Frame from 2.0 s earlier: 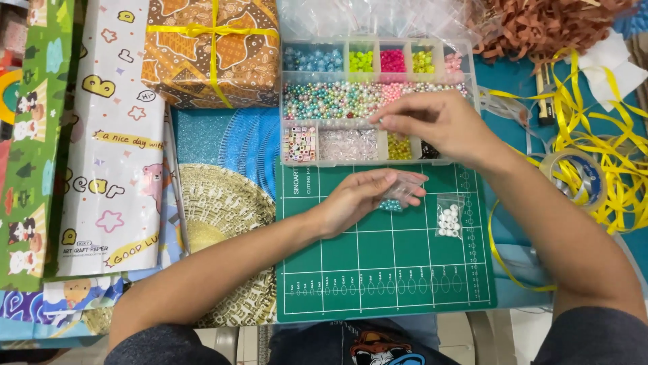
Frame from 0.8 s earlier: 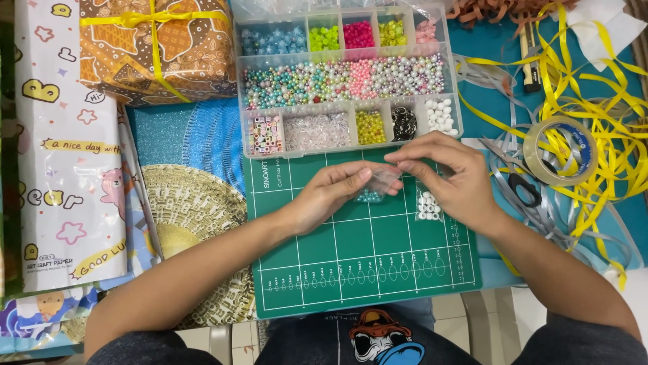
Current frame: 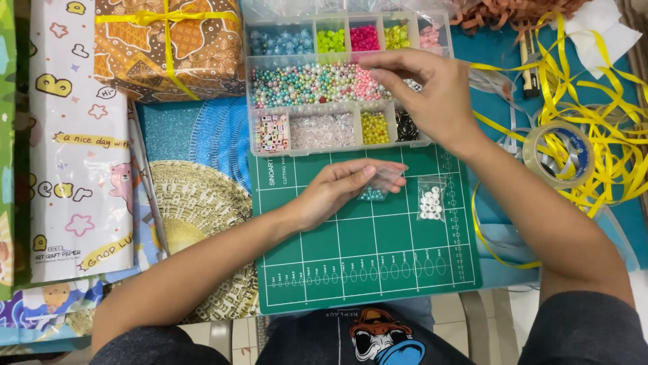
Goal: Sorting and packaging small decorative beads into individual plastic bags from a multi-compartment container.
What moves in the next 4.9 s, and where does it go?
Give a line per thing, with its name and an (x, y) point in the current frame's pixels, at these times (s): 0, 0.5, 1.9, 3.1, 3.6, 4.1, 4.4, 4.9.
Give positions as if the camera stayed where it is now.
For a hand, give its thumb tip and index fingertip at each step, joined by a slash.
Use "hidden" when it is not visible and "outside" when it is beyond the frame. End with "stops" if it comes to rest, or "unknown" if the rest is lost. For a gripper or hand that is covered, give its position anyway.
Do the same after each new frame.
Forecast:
right hand: (373, 74)/(364, 63) (405, 151)/(409, 136) (403, 161)/(394, 155) (287, 102)/(267, 97) (289, 94)/(274, 92) (287, 72)/(277, 71) (312, 80)/(300, 77) (302, 86)/(297, 83)

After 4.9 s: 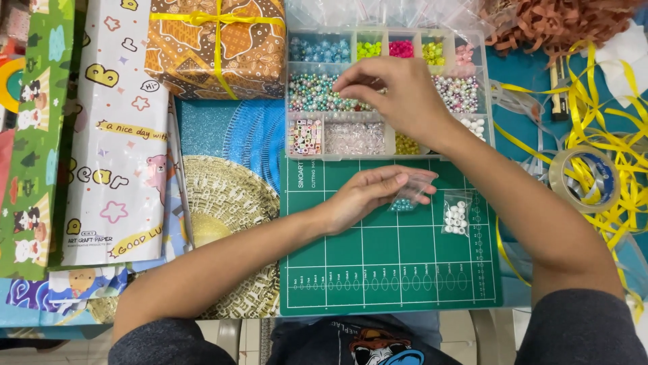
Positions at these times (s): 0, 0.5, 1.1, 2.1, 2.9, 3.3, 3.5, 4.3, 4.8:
left hand: (407, 178)/(434, 176) (405, 173)/(429, 174) (406, 173)/(427, 175) (400, 168)/(429, 173) (402, 173)/(432, 174) (402, 174)/(432, 175) (403, 173)/(432, 175) (403, 172)/(432, 174) (399, 166)/(427, 169)
right hand: (342, 92)/(338, 88) (430, 171)/(427, 161) (428, 173)/(422, 161) (407, 120)/(395, 112) (334, 100)/(322, 87) (335, 92)/(318, 88) (332, 91)/(318, 90) (371, 85)/(368, 89) (425, 159)/(419, 154)

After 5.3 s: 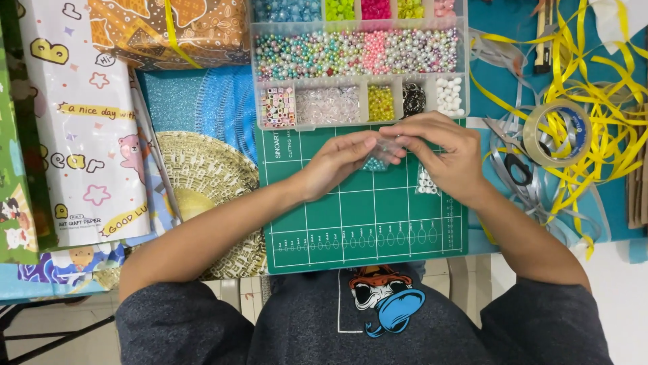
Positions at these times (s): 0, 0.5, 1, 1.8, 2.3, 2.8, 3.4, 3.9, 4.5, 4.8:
right hand: (395, 136)/(386, 130) (397, 136)/(384, 129) (397, 136)/(382, 127) (321, 43)/(305, 45) (313, 44)/(305, 46) (311, 41)/(305, 45) (290, 41)/(267, 44) (281, 45)/(272, 48) (280, 50)/(274, 48) (293, 52)/(288, 40)

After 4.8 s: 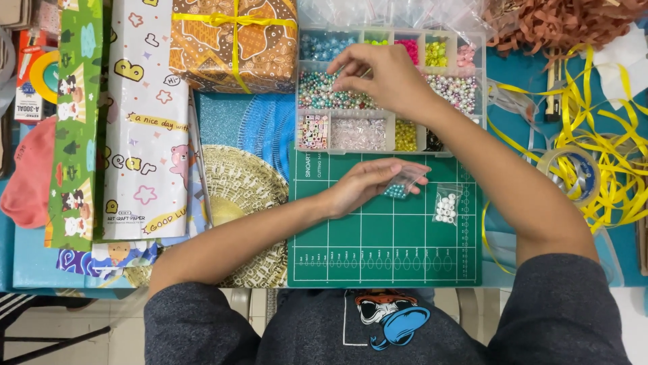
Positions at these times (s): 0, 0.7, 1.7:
right hand: (334, 85)/(330, 74) (393, 92)/(385, 85) (421, 158)/(411, 139)

